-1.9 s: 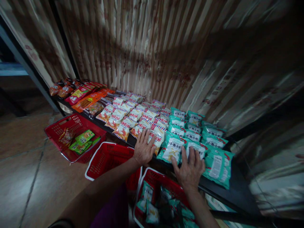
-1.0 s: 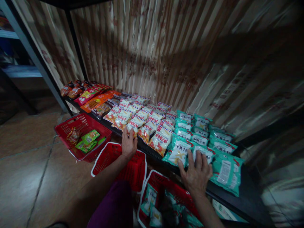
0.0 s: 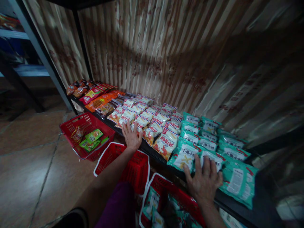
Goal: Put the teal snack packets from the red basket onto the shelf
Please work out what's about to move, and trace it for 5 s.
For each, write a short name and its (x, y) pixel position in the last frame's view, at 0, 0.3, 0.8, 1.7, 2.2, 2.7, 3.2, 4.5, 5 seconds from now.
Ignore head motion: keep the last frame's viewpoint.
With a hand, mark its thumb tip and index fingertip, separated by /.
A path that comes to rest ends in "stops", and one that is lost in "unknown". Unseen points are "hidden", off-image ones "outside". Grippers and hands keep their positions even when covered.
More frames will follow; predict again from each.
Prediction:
left hand: (141, 132)/(136, 122) (140, 130)/(135, 121) (140, 131)/(134, 121) (174, 156)/(178, 145) (172, 151)/(172, 140) (175, 156)/(174, 142) (176, 161)/(177, 148) outside unknown
right hand: (184, 164)/(196, 155) (184, 164)/(196, 155) (185, 165)/(196, 155) (185, 165)/(197, 156) (183, 164)/(195, 156) (183, 165)/(195, 157) (187, 171)/(196, 160) outside outside

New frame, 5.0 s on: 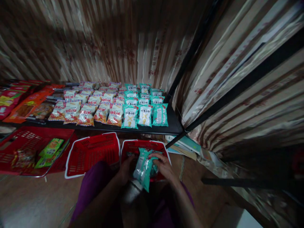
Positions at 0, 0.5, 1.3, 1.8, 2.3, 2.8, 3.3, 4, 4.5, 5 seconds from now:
teal snack packet: (144, 169) (146, 170) (143, 189) (142, 180) (140, 176) (140, 177) (142, 178) (143, 178) (138, 182) (138, 190)

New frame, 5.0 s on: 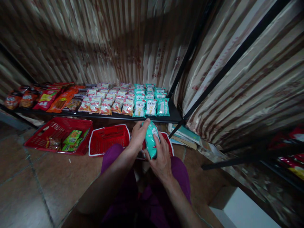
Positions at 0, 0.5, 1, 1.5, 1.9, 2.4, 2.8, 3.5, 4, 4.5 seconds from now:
teal snack packet: (151, 139) (161, 138) (158, 138) (154, 135) (152, 136) (152, 137) (152, 137) (153, 138) stops
left hand: (149, 119)/(150, 124) (147, 123)/(147, 125) (153, 123)/(150, 125) (147, 120)/(145, 122) (146, 120)/(143, 123) (147, 120)/(143, 123) (147, 121)/(144, 122) (149, 120)/(146, 124) (148, 121)/(146, 124) (151, 124)/(149, 127)
right hand: (147, 150)/(154, 134) (170, 144)/(164, 135) (166, 145)/(163, 136) (157, 146)/(160, 143) (155, 147)/(159, 142) (155, 148)/(158, 143) (159, 148)/(160, 148) (158, 150)/(161, 149) stops

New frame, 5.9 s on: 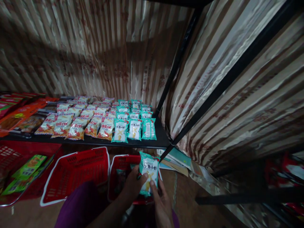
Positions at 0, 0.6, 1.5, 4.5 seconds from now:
teal snack packet: (149, 174) (164, 137) (166, 118) (154, 114)
left hand: (148, 173)/(146, 168) (160, 141)/(156, 135) (160, 132)/(160, 124) (151, 138)/(155, 131)
right hand: (152, 181)/(155, 174) (165, 143)/(167, 140) (168, 123)/(171, 120) (158, 114)/(157, 111)

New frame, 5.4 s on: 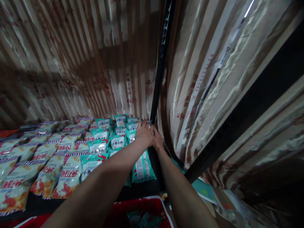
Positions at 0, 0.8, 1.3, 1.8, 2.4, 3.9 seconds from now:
left hand: (152, 134)/(152, 126) (149, 133)/(150, 126) (151, 132)/(151, 127) (150, 137)/(150, 135) (147, 138)/(145, 135) (144, 207)/(147, 184)

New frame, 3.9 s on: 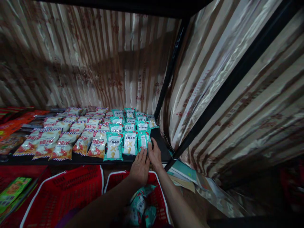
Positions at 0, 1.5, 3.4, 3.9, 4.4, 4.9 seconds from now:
teal snack packet: hidden hidden hidden (137, 198) (139, 190) (131, 217)
left hand: (149, 166)/(151, 155) (118, 152)/(113, 139) (122, 215)/(126, 199) unknown
right hand: (151, 143)/(152, 138) (133, 147)/(138, 137) unknown

